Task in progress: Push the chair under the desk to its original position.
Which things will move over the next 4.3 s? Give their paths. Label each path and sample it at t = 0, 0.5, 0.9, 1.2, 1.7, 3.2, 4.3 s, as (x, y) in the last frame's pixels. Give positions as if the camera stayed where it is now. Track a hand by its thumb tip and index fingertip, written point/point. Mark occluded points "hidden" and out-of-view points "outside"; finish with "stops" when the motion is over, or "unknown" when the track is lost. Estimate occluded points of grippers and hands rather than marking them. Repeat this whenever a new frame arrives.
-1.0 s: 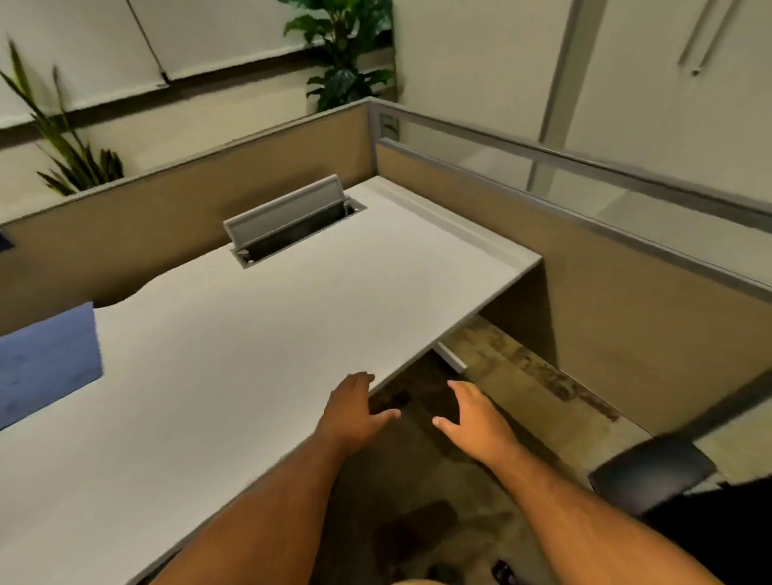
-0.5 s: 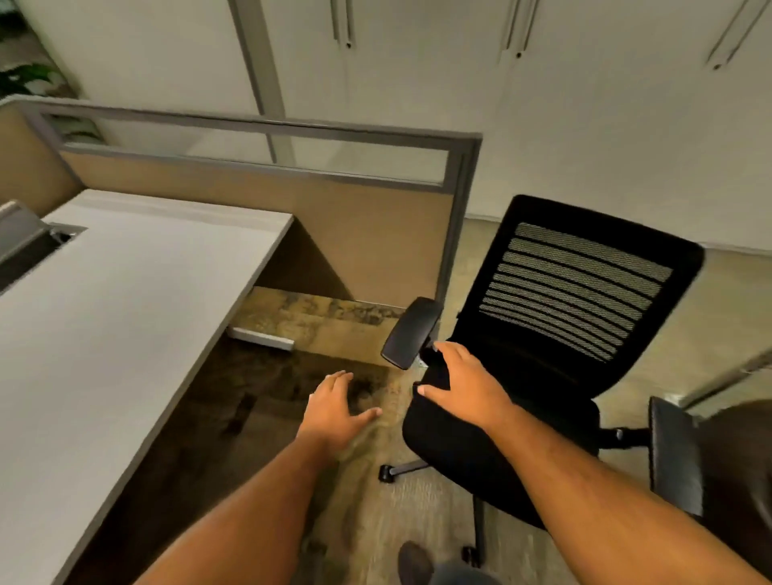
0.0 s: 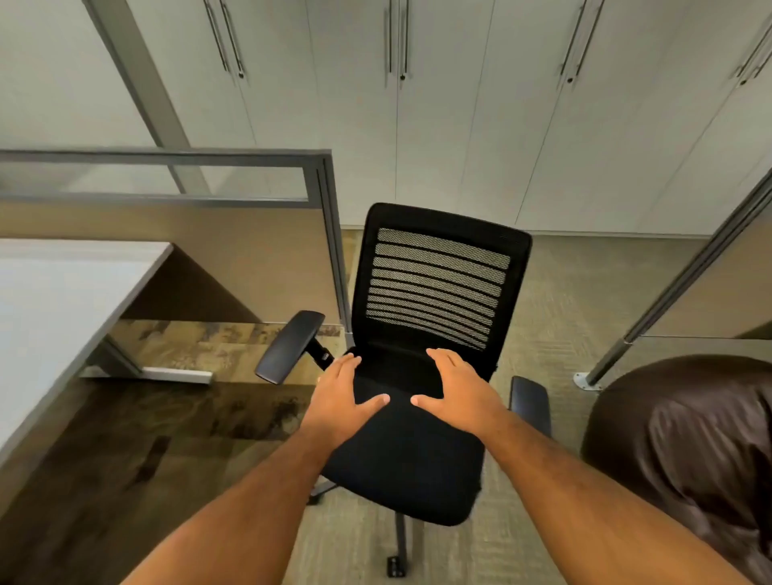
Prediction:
black mesh office chair: (416, 368) (416, 368) (416, 368) (416, 368) (416, 368) (352, 388) (233, 527)
left hand: (391, 392)/(360, 353) (486, 383)/(442, 351) (503, 339)/(465, 316) (510, 308)/(479, 285) (506, 234)/(463, 242) (459, 292)/(393, 289) (244, 578)/(212, 514)
right hand: (416, 399)/(433, 347) (511, 384)/(506, 329) (533, 338)/(531, 291) (524, 264)/(526, 234) (483, 196)/(449, 194) (393, 266)/(359, 256) (263, 394)/(253, 396)

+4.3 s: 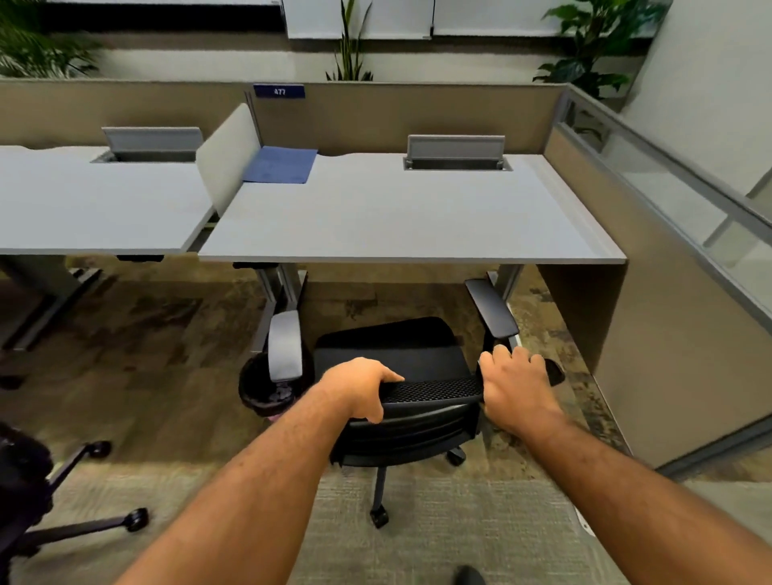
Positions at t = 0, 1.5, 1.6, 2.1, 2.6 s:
black mesh office chair: (408, 410) (414, 319) (413, 316) (419, 314) (421, 313)
left hand: (371, 416)/(406, 381) (381, 256)/(382, 242) (381, 252)/(380, 239) (398, 250)/(392, 238) (403, 252)/(391, 240)
right hand: (501, 390)/(497, 382) (445, 259)/(447, 243) (443, 254)/(444, 240) (457, 250)/(455, 239) (454, 250)/(458, 240)

